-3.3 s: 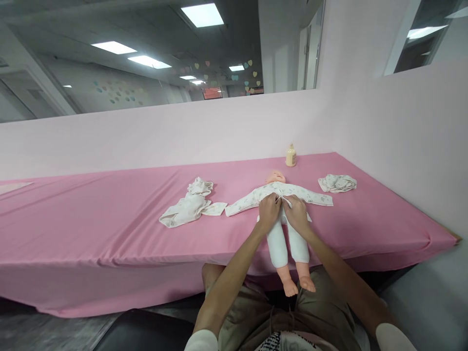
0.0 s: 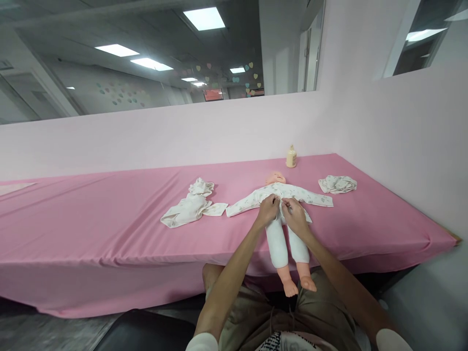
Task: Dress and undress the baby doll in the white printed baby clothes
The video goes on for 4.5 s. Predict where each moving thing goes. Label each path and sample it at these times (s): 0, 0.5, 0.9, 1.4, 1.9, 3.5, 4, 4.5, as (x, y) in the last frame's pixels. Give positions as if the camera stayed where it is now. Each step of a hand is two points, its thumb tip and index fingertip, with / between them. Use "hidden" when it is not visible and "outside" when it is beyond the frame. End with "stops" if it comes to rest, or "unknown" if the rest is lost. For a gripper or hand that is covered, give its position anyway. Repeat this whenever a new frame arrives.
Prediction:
left hand: (278, 198)/(279, 204) (278, 199)/(280, 204) (278, 199)/(279, 205) (281, 217)/(279, 211) (263, 210)/(265, 214) (261, 218)/(262, 216) (253, 216)/(260, 210) (262, 202)/(264, 203)
right hand: (283, 204)/(280, 201) (285, 204)/(281, 204) (288, 203)/(285, 204) (294, 210)/(294, 204) (291, 219)/(288, 215) (304, 218)/(310, 217) (305, 204)/(307, 209) (299, 196)/(308, 203)

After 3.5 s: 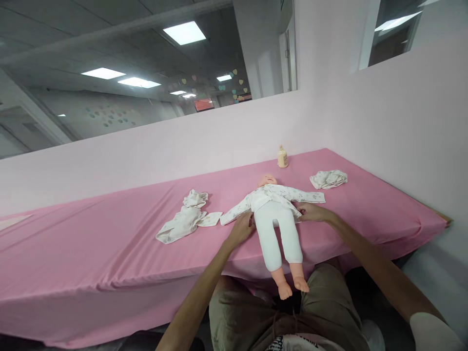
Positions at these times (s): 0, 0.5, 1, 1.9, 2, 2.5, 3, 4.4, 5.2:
white printed baby pants: (328, 179) (328, 179) (328, 179) (327, 178) (328, 179) (328, 173) (286, 193) (282, 187) (282, 199)
left hand: (255, 223)/(256, 221) (247, 222)/(254, 215) (253, 207)/(256, 207) (252, 213)/(255, 211) (253, 213)/(256, 211) (252, 213)/(254, 211) (279, 196)/(269, 183) (250, 172)/(261, 166) (273, 181)/(267, 157)
right hand: (297, 218)/(303, 216) (298, 204)/(301, 207) (290, 196)/(300, 202) (325, 185)/(331, 179) (328, 186)/(332, 177) (337, 177)/(336, 176) (290, 190)/(291, 192) (286, 165)/(280, 168) (276, 162)/(269, 168)

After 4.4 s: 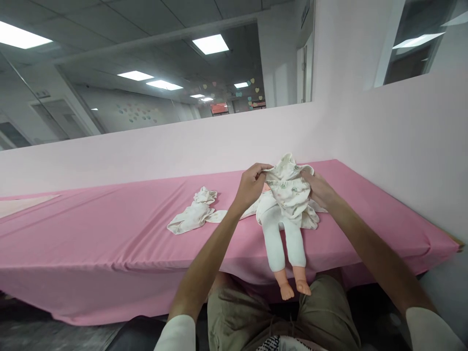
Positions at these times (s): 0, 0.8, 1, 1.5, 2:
white printed baby pants: (292, 190) (291, 201) (287, 205) (293, 200) (295, 194)
left hand: (263, 174)/(273, 169) (285, 183)/(280, 161) (279, 182)/(280, 162) (270, 184)/(277, 170) (253, 175)/(257, 176)
right hand: (297, 170)/(290, 173) (289, 167)/(281, 172) (285, 176)/(278, 179) (300, 166)/(297, 170) (320, 153)/(321, 156)

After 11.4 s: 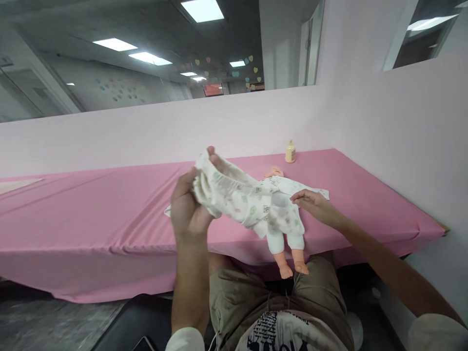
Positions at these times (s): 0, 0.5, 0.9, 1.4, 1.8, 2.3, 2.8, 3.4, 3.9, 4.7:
baby doll: (285, 211) (285, 211) (282, 210) (277, 208) (276, 208) (277, 208) (278, 209) (276, 210) stops
white printed baby pants: (240, 198) (247, 224) (253, 227) (243, 253) (254, 259) (268, 268) (267, 275) (266, 268) (268, 253) (265, 239)
left hand: (195, 167)/(197, 147) (236, 190)/(240, 180) (240, 202)/(244, 193) (226, 238)/(227, 229) unknown

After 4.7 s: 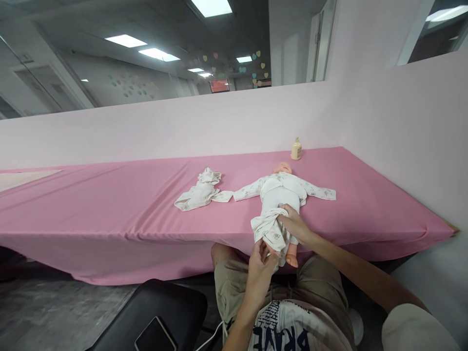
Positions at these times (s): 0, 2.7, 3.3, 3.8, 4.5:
right hand: (277, 215)/(276, 213) (273, 211)/(276, 212) (274, 209)/(274, 206) (257, 208)/(258, 207) (277, 238)/(280, 232)

